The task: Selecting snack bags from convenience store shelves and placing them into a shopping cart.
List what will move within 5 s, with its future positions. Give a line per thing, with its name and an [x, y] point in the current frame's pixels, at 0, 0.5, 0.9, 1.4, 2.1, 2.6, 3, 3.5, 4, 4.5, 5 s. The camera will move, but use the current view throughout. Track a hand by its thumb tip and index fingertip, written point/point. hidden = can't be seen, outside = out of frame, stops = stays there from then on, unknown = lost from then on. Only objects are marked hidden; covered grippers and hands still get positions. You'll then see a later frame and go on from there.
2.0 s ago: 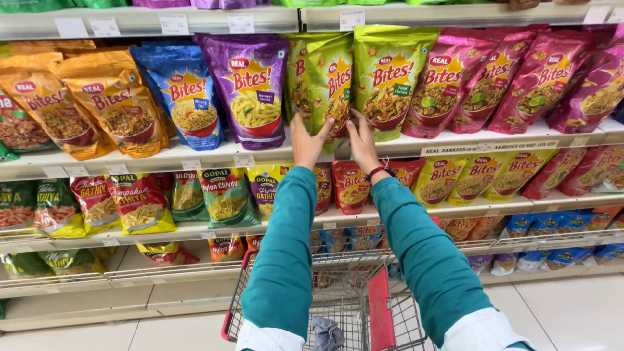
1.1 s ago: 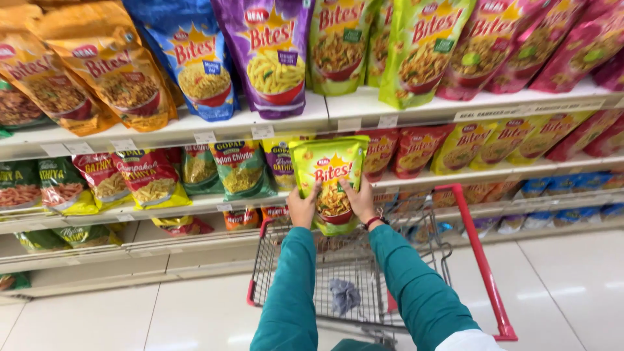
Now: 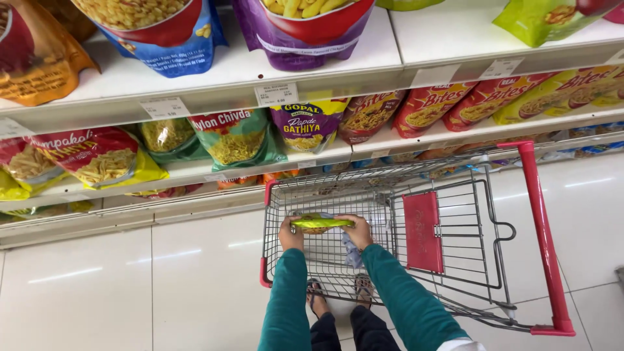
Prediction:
lime green Bites snack bag: [546, 20] [546, 20] [546, 20] outside outside [479, 152] [393, 216] [374, 226] [367, 215] [425, 244] [425, 244]
left hand: [297, 225]/[298, 217] [309, 210]/[315, 192] [466, 122]/[474, 89] [600, 8]/outside [584, 46]/[533, 33] [448, 182]/[420, 167] [381, 236]/[367, 234] [368, 246]/[344, 245] [364, 247]/[354, 232] [421, 160]/[425, 148] outside
right hand: [339, 225]/[334, 216] [350, 207]/[351, 194] [493, 124]/[501, 111] outside outside [476, 167]/[472, 151] [407, 228]/[405, 222] [384, 236]/[385, 235] [374, 231]/[379, 222] [476, 143]/[476, 136] outside

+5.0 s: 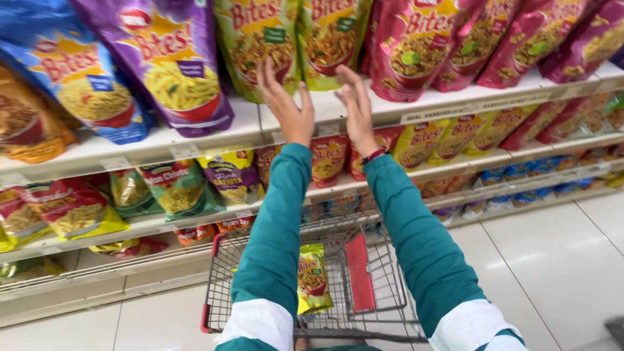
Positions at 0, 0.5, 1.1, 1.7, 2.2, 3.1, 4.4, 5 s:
lime green Bites snack bag: [258, 47] [270, 52] [312, 73] [311, 225] [303, 279] [304, 271] stops
lime green Bites snack bag: [331, 41] [331, 41] [331, 41] [331, 41] [331, 41] [331, 41] [320, 45] [303, 86]
left hand: [304, 82]/[272, 55] [257, 91]/[234, 85] [296, 116]/[267, 106] [309, 244]/[294, 240] [303, 306]/[288, 296] [295, 217]/[295, 204] [329, 91]/[304, 78] [302, 137]/[293, 134]
right hand: [348, 86]/[342, 67] [305, 88]/[308, 74] [337, 118]/[346, 104] [323, 243]/[338, 226] [313, 297]/[321, 278] [321, 214]/[324, 203] [350, 74]/[349, 76] [336, 120]/[338, 108]

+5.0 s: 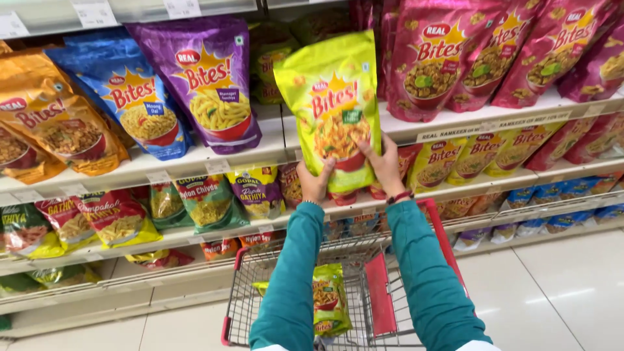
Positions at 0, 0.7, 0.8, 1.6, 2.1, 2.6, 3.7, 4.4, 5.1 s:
lime green Bites snack bag: [333, 112] [322, 276] [324, 286] [340, 287] [336, 273] [362, 291] stops
pink Bites snack bag: [431, 60] [431, 60] [431, 60] [431, 60] [431, 60] [431, 60] [455, 54] [407, 175] [337, 276]
left hand: [331, 158]/[322, 155] [315, 286]/[308, 289] [319, 298]/[307, 303] [330, 300]/[311, 292] [326, 281]/[329, 275] [359, 196]/[357, 180] [424, 102]/[400, 92] [384, 202]/[357, 188] [337, 300]/[320, 294]
right hand: [363, 143]/[365, 131] [331, 285]/[336, 275] [331, 298]/[342, 288] [348, 303]/[363, 294] [349, 285]/[351, 267] [393, 195]/[398, 185] [443, 101]/[462, 85] [404, 205]/[424, 190] [351, 293]/[362, 289]

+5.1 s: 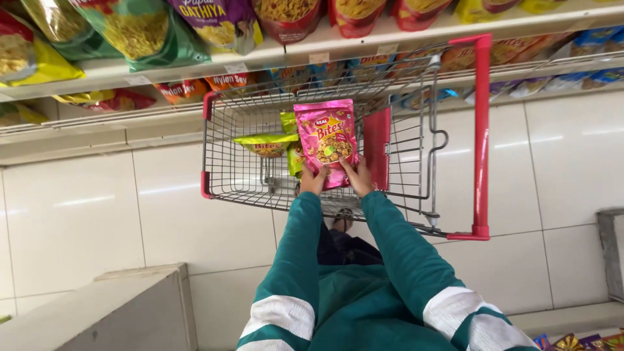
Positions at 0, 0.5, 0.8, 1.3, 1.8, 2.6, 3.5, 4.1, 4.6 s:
pink Bites snack bag: [328, 141] [324, 139] [332, 159] [352, 167] stops
pink Bites snack bag: outside outside outside outside outside outside [350, 104] [335, 132] [344, 126]
left hand: [326, 165]/[307, 157] [321, 163]/[298, 151] [322, 147]/[302, 127] outside outside outside [317, 125]/[300, 127] [321, 158]/[298, 141] [346, 168]/[335, 141]
right hand: [341, 159]/[354, 154] [336, 161]/[356, 143] [355, 143]/[374, 123] outside outside outside [344, 125]/[343, 116] [355, 152]/[360, 136] [377, 153]/[394, 128]

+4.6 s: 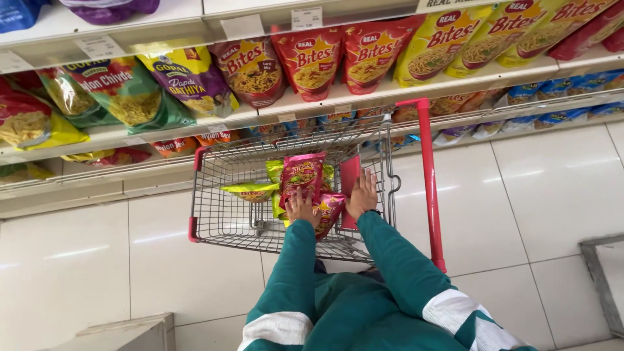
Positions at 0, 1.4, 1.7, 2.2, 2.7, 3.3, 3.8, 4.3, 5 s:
pink Bites snack bag: [327, 212] [327, 212] [446, 211] [460, 195] stops
pink Bites snack bag: [302, 178] [419, 169] stops
pink Bites snack bag: outside outside outside outside outside outside [619, 18] [447, 163] [405, 165]
metal shopping cart with red handle: [302, 193] [420, 173] [441, 181] [460, 168] stops
left hand: [321, 211]/[310, 188] [419, 239]/[396, 224] [420, 238]/[406, 230] [461, 100]/[466, 92] outside outside [553, 69]/[535, 58] [432, 176]/[423, 179] [394, 177]/[382, 160]
right hand: [346, 197]/[359, 175] [467, 182]/[465, 171] [432, 218]/[430, 215] [512, 102]/[510, 94] outside outside outside/[617, 20] [456, 162]/[451, 164] [424, 173]/[437, 157]

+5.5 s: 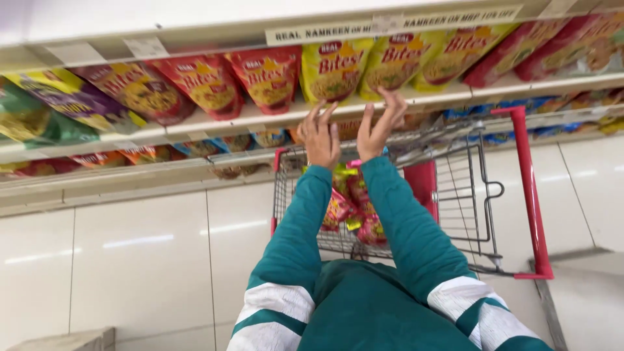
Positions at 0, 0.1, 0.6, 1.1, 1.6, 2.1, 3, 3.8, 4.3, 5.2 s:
pink Bites snack bag: hidden hidden outside outside [344, 65] [338, 168] [304, 192] [279, 260] stops
left hand: [334, 123]/[334, 104] [333, 86]/[336, 62] outside outside [328, 100]/[296, 67] [331, 194]/[310, 188] [307, 163]/[299, 150] outside outside [353, 30]/outside
right hand: [369, 103]/[381, 89] [373, 61]/[384, 44] outside outside [363, 101]/[372, 67] [357, 181]/[365, 176] [354, 160]/[359, 146] outside outside outside

